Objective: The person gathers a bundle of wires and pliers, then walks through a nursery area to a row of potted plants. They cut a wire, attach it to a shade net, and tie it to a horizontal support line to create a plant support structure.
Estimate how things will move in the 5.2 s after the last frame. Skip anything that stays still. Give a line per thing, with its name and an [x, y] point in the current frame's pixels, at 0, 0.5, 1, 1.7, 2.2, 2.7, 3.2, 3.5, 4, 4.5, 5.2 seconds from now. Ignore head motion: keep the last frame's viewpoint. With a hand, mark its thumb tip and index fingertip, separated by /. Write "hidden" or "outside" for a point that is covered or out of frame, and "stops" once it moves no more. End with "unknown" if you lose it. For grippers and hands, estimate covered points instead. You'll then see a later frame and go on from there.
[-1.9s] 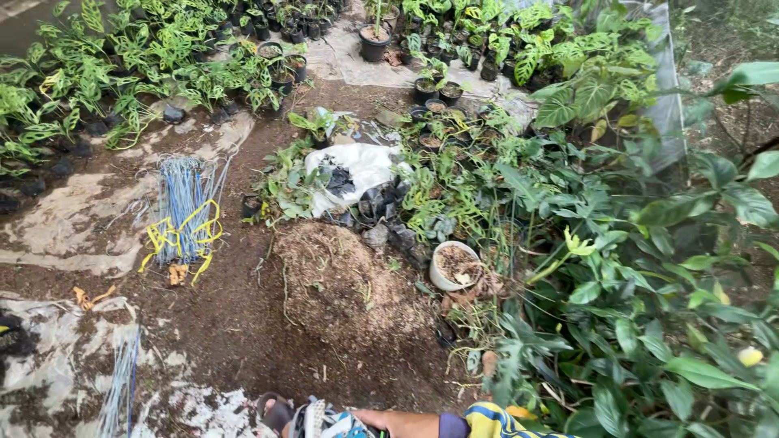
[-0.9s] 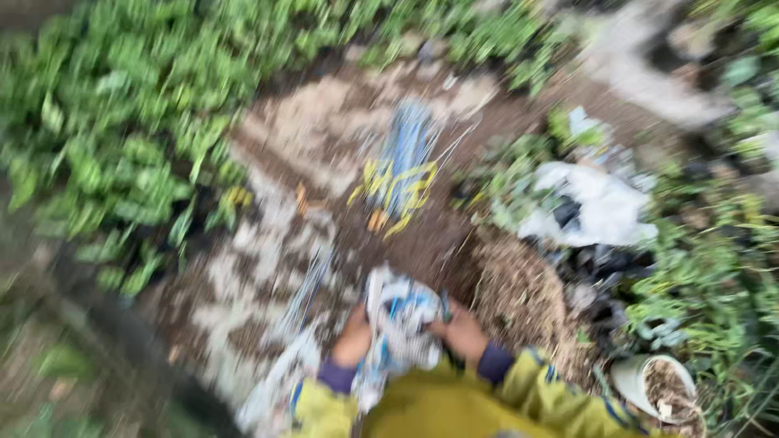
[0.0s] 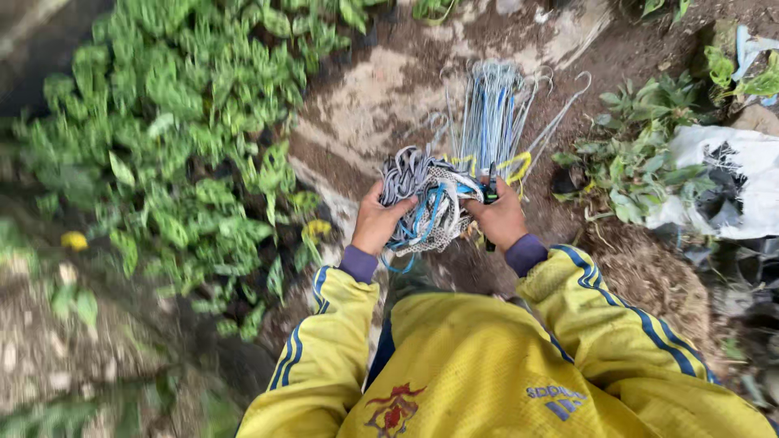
bundle of grey, white and blue cords: [428, 201] [408, 129] [379, 135] [337, 145] stops
green and black pliers: [491, 195] [419, 58] [460, 141] [404, 165] [363, 159] [356, 186] [351, 209] [348, 220] [347, 226] [323, 236] [365, 263]
left hand: [415, 199]/[410, 179] [348, 69]/[347, 45] [359, 76]/[339, 65] [367, 113]/[376, 118] [344, 158]/[361, 160] [301, 169]/[320, 170] [284, 179]/[305, 180] [280, 170]/[301, 172] [275, 169]/[294, 170] [268, 168]/[287, 169] [284, 166]/[298, 168]
right hand: [460, 193]/[468, 179] [392, 69]/[402, 45] [438, 135]/[446, 132] [410, 136]/[401, 146] [381, 129]/[375, 127] [338, 245]/[335, 250] [332, 229]/[328, 235] [341, 211]/[353, 209] [351, 210]/[356, 210] [321, 224]/[331, 220] [326, 228]/[341, 227]

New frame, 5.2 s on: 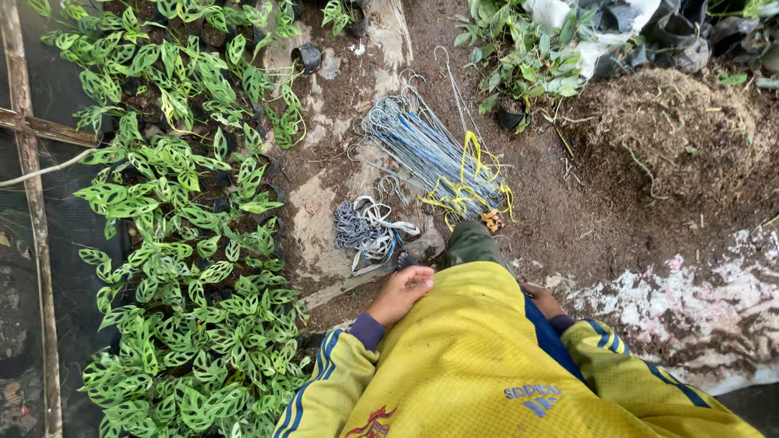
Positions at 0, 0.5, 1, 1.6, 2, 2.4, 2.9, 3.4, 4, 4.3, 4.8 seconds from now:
green and black pliers: [563, 271] [602, 256] hidden hidden hidden hidden hidden hidden hidden hidden hidden
wire hanger with a hook: hidden hidden [386, 172] [386, 172] [386, 172] [386, 172] [386, 172] [386, 172] [386, 172] [387, 176] [437, 187]
wire hanger with a hook: [454, 88] [454, 88] [454, 88] [452, 93] [498, 115] [515, 111] [496, 95] [506, 111] [490, 113] [447, 112] [447, 112]
bundle of wire hangers with yellow strap: [435, 158] [435, 158] [435, 158] [435, 158] [435, 158] [431, 166] [442, 166] [457, 161] [444, 160] stops
left hand: [435, 280]/[438, 269] [451, 240]/[445, 239] [484, 224]/[449, 219] [482, 245]/[457, 248] [479, 228]/[461, 231] [456, 134]/[451, 158] [480, 139]/[482, 143] [483, 109]/[475, 124] [466, 254]/[461, 258] [464, 274]/[460, 276] [449, 247]/[448, 250]
right hand: [503, 285]/[502, 271] [579, 249]/[578, 241] [472, 80]/[475, 81] [431, 82]/[434, 96] [477, 93]/[473, 112] [489, 78]/[477, 102] [458, 47]/[457, 49] [449, 84]/[459, 85] [416, 121]/[422, 124] [380, 179]/[373, 171] [414, 165]/[410, 159]

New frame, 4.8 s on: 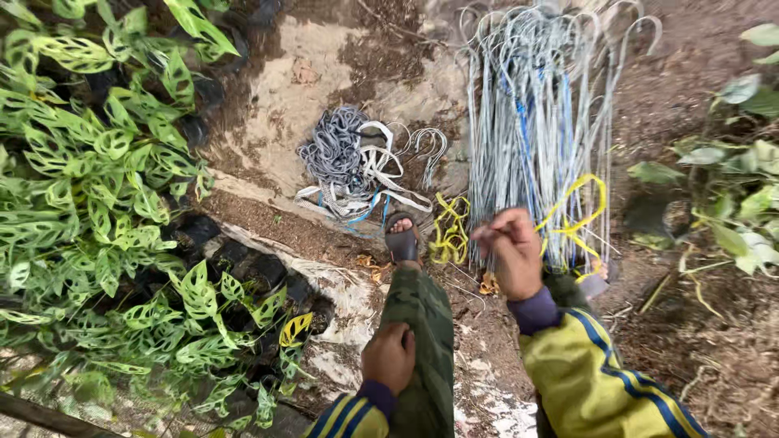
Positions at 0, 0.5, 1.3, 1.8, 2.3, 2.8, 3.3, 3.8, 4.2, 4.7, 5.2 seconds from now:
wire hanger with a hook: [481, 231] [603, 260] hidden hidden hidden hidden hidden hidden hidden hidden hidden
left hand: [415, 326]/[410, 322] [505, 353]/[500, 311] unknown
right hand: [485, 214]/[491, 203] [696, 325]/[672, 310] outside outside outside outside unknown

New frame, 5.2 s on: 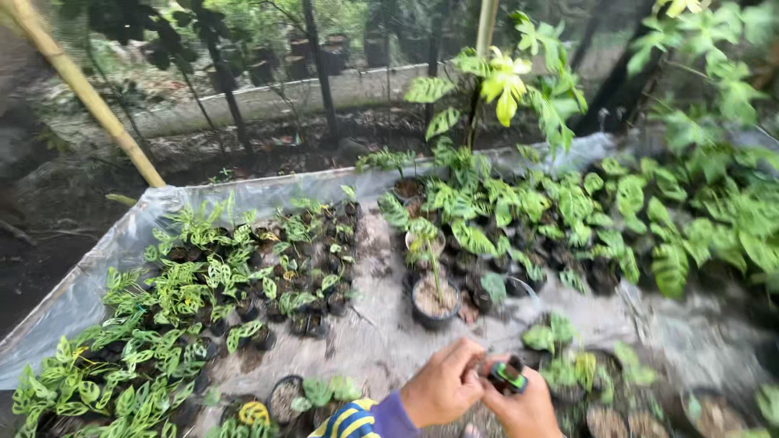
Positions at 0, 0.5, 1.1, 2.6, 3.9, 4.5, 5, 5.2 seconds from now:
green and black pliers: [506, 375] [538, 270] hidden [473, 137] [494, 157] [523, 156] [496, 194] [486, 199]
wire hanger with a hook: [489, 355] [579, 220] [518, 146] [453, 143] [471, 159] [453, 160] [464, 164] [464, 161]
left hand: [473, 375]/[479, 361] [533, 254]/[531, 246] [483, 198]/[480, 200] [454, 153]/[448, 152] [467, 160]/[462, 153] [471, 161]/[465, 159] [478, 157]/[479, 154] [485, 158]/[484, 155]
right hand: [479, 383]/[486, 373] [497, 270]/[498, 264] [484, 216]/[482, 213] [493, 133]/[494, 121] [514, 155]/[506, 138] [520, 165]/[528, 159] [470, 199]/[474, 199] [466, 202]/[467, 201]

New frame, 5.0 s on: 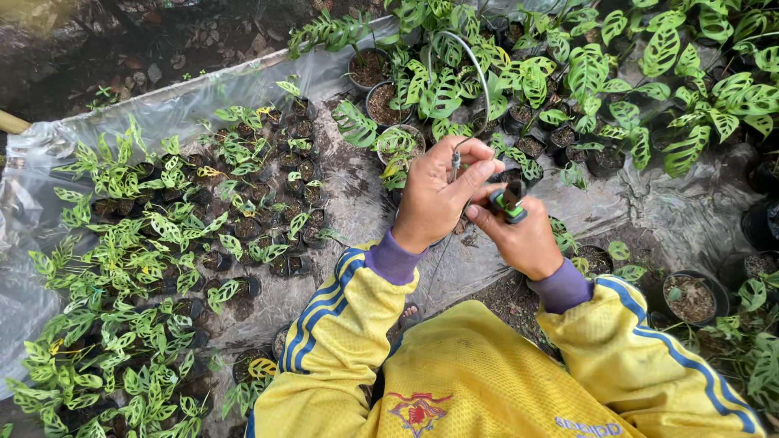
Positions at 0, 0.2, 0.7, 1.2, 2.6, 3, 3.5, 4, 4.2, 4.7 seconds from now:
green and black pliers: [509, 202] [493, 212] [440, 347] [541, 220] [593, 197] [584, 196] [584, 202] [596, 205] [613, 206] [612, 235]
wire hanger with a hook: [456, 158] [457, 154] [485, 113] [521, 157] [550, 189] [544, 189] [545, 194] [559, 203] [573, 202] [552, 205]
left hand: [484, 165]/[485, 155] [497, 166]/[495, 158] [477, 123]/[497, 125] [511, 175]/[523, 156] [542, 204]/[547, 184] [535, 206]/[540, 184] [535, 211]/[543, 187] [547, 211]/[559, 192] [564, 209]/[578, 190] [578, 221]/[588, 203]
right hand: [468, 213]/[473, 206] [461, 220]/[463, 215] [405, 373]/[404, 367] [508, 212]/[524, 195] [618, 200]/[631, 190] [613, 202]/[627, 191] [608, 211]/[629, 194] [620, 215]/[629, 195] [643, 222]/[647, 194] [608, 250]/[622, 221]

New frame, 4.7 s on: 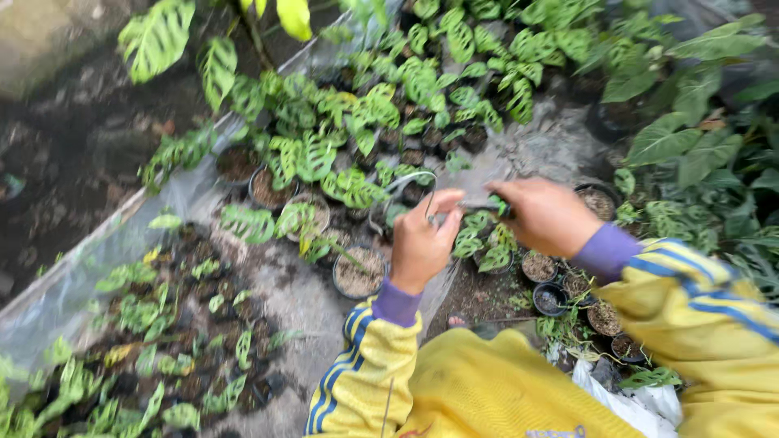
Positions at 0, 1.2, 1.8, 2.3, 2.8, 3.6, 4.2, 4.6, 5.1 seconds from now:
green and black pliers: [491, 206] [620, 202] [662, 154] [611, 175] outside outside hidden hidden hidden
wire hanger with a hook: [431, 209] [530, 136] [552, 91] [592, 82] [619, 70] outside outside outside outside
left hand: [458, 210]/[455, 193] [550, 129]/[549, 147] [539, 94]/[552, 107] [575, 81]/[586, 94] [602, 70]/[608, 83] outside outside outside outside
right hand: [495, 219]/[490, 191] [582, 193]/[584, 191] [617, 146]/[616, 142] [708, 191]/[696, 220] [729, 118]/[717, 122] outside [570, 162]/[557, 179] [626, 142]/[606, 150] [621, 130]/[604, 140]

